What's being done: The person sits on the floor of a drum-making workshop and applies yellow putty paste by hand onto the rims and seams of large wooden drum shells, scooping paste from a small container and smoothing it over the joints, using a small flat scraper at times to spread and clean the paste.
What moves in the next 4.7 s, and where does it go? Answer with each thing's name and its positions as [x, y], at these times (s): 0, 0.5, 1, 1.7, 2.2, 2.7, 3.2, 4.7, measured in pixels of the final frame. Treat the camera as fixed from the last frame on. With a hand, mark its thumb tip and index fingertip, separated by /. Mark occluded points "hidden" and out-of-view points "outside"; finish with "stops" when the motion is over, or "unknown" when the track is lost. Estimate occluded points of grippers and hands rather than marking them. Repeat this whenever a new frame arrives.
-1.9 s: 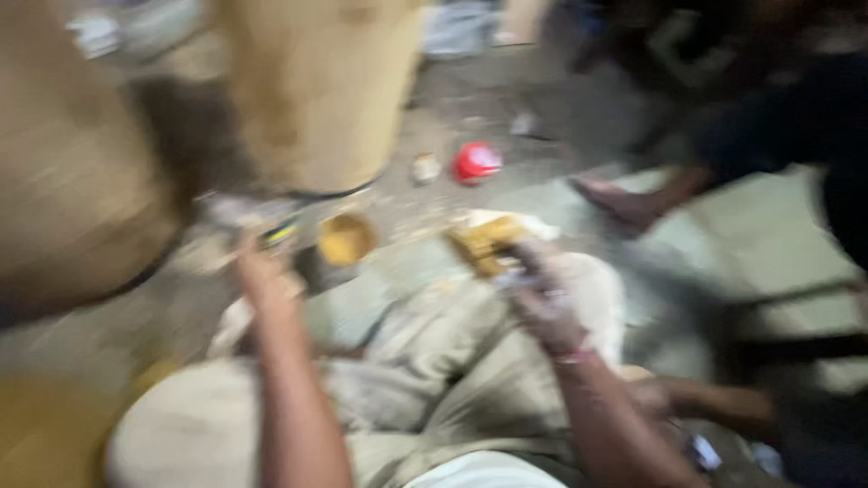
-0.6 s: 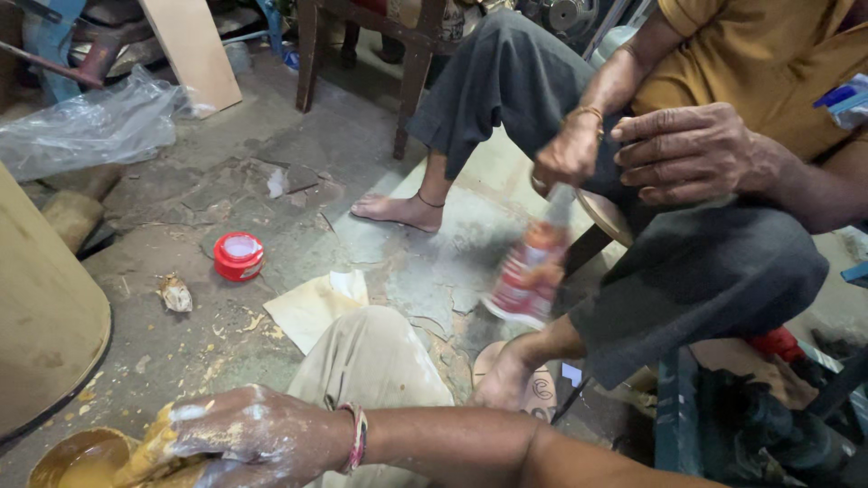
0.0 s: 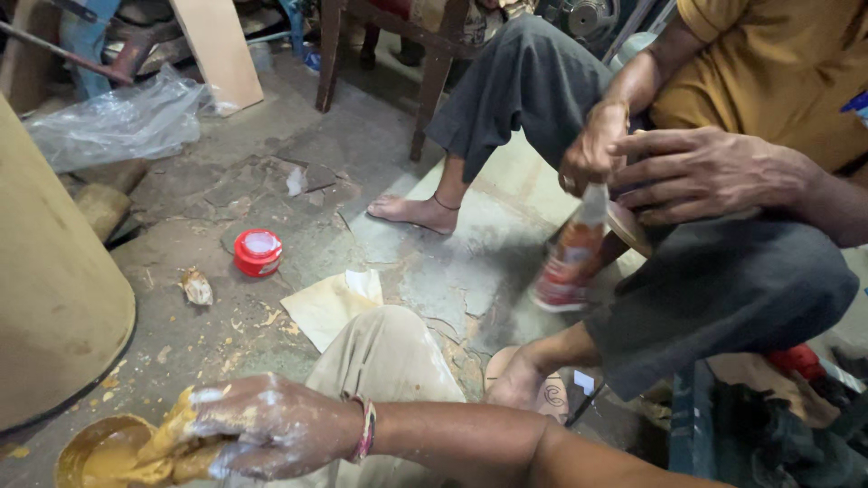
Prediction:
yellow paste-soaked rag: [165, 450] [276, 384] [268, 397] [289, 379] [286, 414] [283, 402] [286, 405] [272, 424]
right hand: [222, 475]/[195, 438] [318, 389]/[295, 356] [294, 401]/[282, 387] [311, 375]/[305, 365] [310, 412]/[301, 399] [311, 400]/[299, 388] [314, 399]/[303, 387] [296, 423]/[281, 406]

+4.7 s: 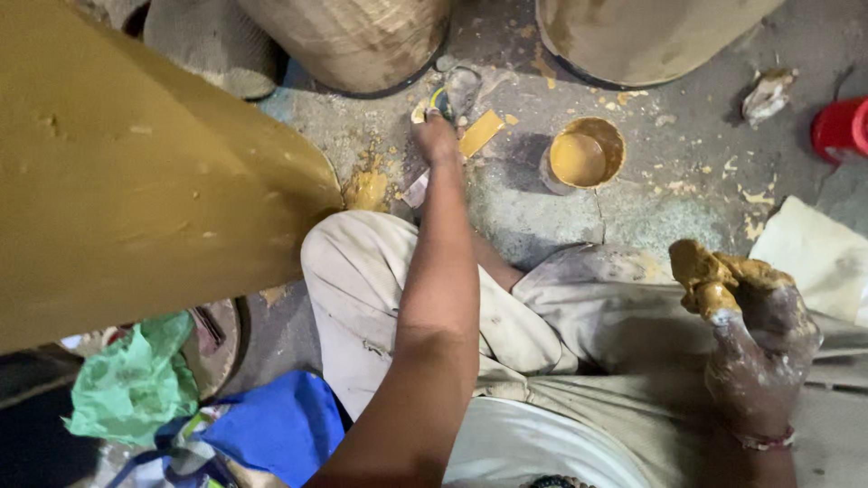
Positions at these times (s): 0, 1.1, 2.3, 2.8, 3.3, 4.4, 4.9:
yellow paste-soaked rag: [700, 271] [684, 282] [663, 291] [673, 294] [670, 296] [692, 271] [711, 282]
grey and green sandpaper piece: [452, 95] [396, 86] [378, 93] [382, 90] [384, 88] [360, 143] [340, 121]
left hand: [430, 102]/[433, 102] [370, 110]/[365, 95] [358, 111]/[355, 120] [360, 106]/[358, 118] [369, 108]/[365, 115] [343, 114]/[331, 125] [375, 96]/[339, 108]
right hand: [716, 299]/[726, 273] [705, 319]/[717, 295] [706, 346]/[682, 324] [716, 345]/[691, 337] [711, 361]/[684, 362] [730, 327]/[703, 289] [731, 314]/[721, 300]

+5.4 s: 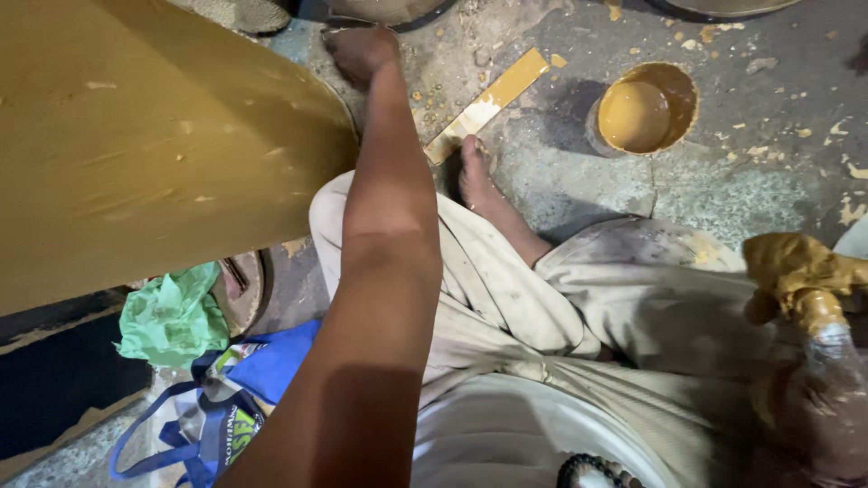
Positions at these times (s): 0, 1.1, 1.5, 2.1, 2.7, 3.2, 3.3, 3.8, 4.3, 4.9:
yellow paste-soaked rag: [787, 268] [776, 272] [782, 258] [782, 250] [774, 252] [789, 253] [764, 262] [735, 305] [731, 314] [716, 304]
grey and green sandpaper piece: [345, 24] [346, 26] [397, 24] [368, 37] [404, 22] outside [451, 13] hidden hidden hidden
left hand: [385, 23]/[339, 39] [381, 20]/[334, 37] [484, 7]/[437, 11] [400, 30]/[378, 43] [452, 15]/[424, 25] [455, 26]/[451, 3] [414, 43]/outside [425, 39]/[433, 11] [409, 32]/[416, 13] [445, 9]/outside
right hand: [800, 314]/[791, 293] [810, 323]/[796, 298] [813, 320]/[802, 296] [807, 297]/[797, 273] [806, 277]/[794, 252] [804, 306]/[811, 274] [788, 312]/[796, 287] [768, 351]/[779, 325] [762, 362]/[768, 331] [750, 347]/[755, 313]

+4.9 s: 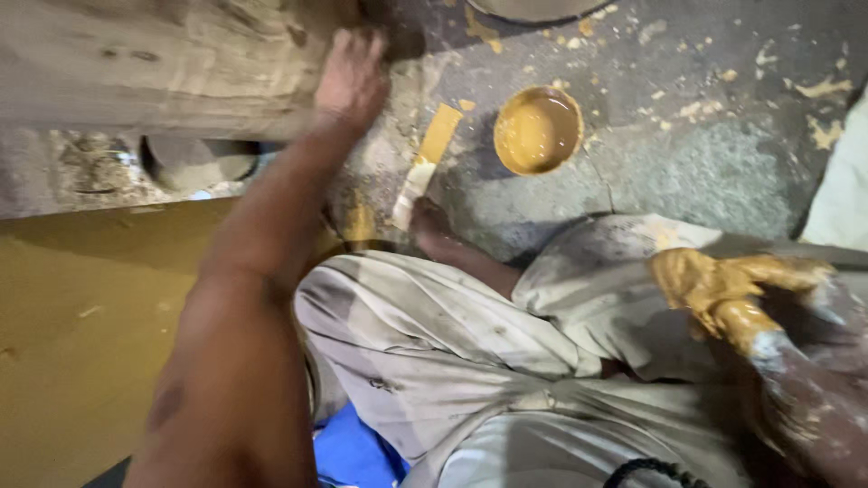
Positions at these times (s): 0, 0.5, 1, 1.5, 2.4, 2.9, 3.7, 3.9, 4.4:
yellow paste-soaked rag: [696, 282] [701, 263] [717, 219] [705, 182] [740, 162] [709, 172] [700, 166] [724, 158] [744, 161]
left hand: [376, 86]/[372, 70] [313, 179]/[308, 170] [375, 110]/[368, 90] [366, 130]/[363, 130] [411, 161]/[407, 131] [419, 91]/[407, 64] [299, 52]/[316, 59] [242, 87]/[269, 79] [230, 102]/[259, 81]
right hand: [745, 320]/[741, 280] [737, 303]/[733, 261] [744, 241]/[727, 223] [763, 190]/[720, 176] [756, 185]/[751, 158] [728, 200]/[733, 169] [735, 201]/[731, 164] [747, 192]/[754, 163] [765, 191]/[776, 166]

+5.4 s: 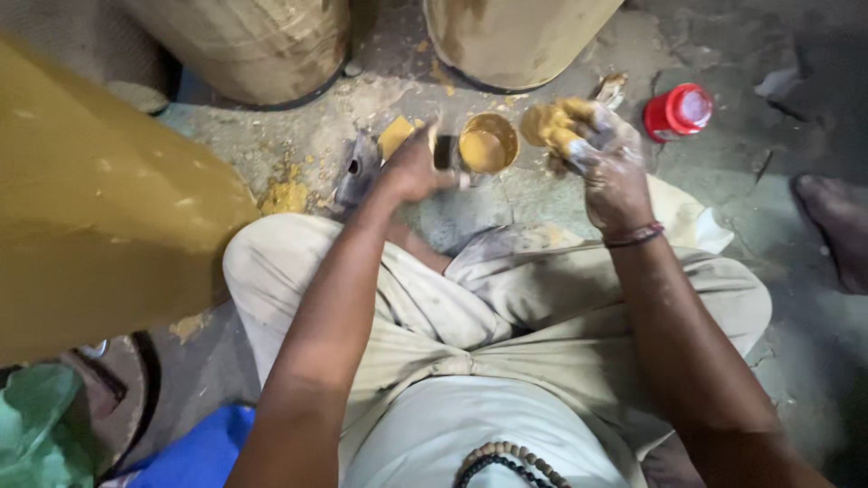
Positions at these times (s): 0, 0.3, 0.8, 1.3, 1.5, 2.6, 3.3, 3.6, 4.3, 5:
yellow paste-soaked rag: [559, 122] [549, 118] [540, 135] [507, 167] [516, 158] [516, 112] [564, 46] outside outside outside
small cup of yellow paste: [486, 145] [485, 147] [509, 152] [509, 162] [508, 154] [478, 139] stops
left hand: [463, 181]/[431, 109] [476, 190]/[449, 114] [498, 188]/[488, 129] [498, 186]/[495, 132] [488, 175]/[488, 122] [354, 239]/[323, 174] [394, 222]/[382, 168] [396, 229]/[385, 177] stops
right hand: [563, 134]/[562, 113] [551, 130]/[550, 109] [549, 151]/[542, 128] [523, 172]/[524, 168] [522, 162]/[516, 151] [517, 97]/[509, 96] [581, 45]/[563, 19] outside outside outside

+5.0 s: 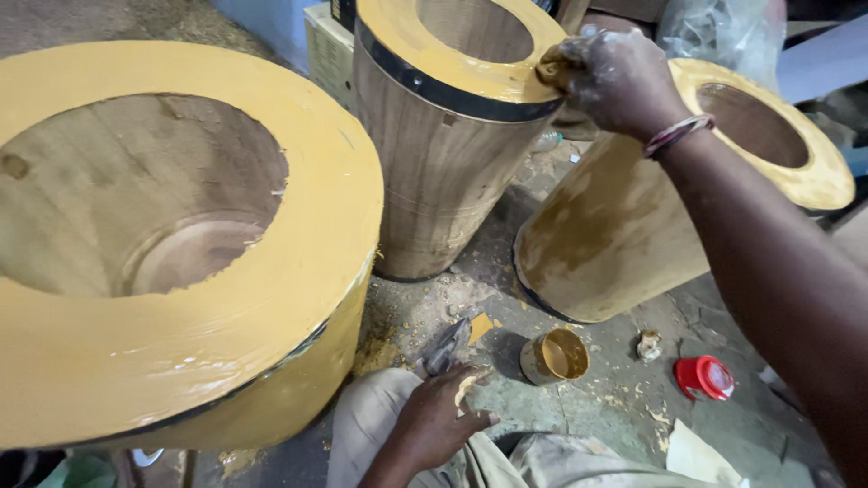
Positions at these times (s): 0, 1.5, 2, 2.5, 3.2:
yellow paste-soaked rag: [556, 68] [539, 81] [556, 74] [593, 78] [558, 28]
right hand: [565, 73]/[557, 53] [538, 93]/[532, 65] [554, 82]/[549, 64] [612, 90]/[597, 73] [574, 38]/[570, 24]

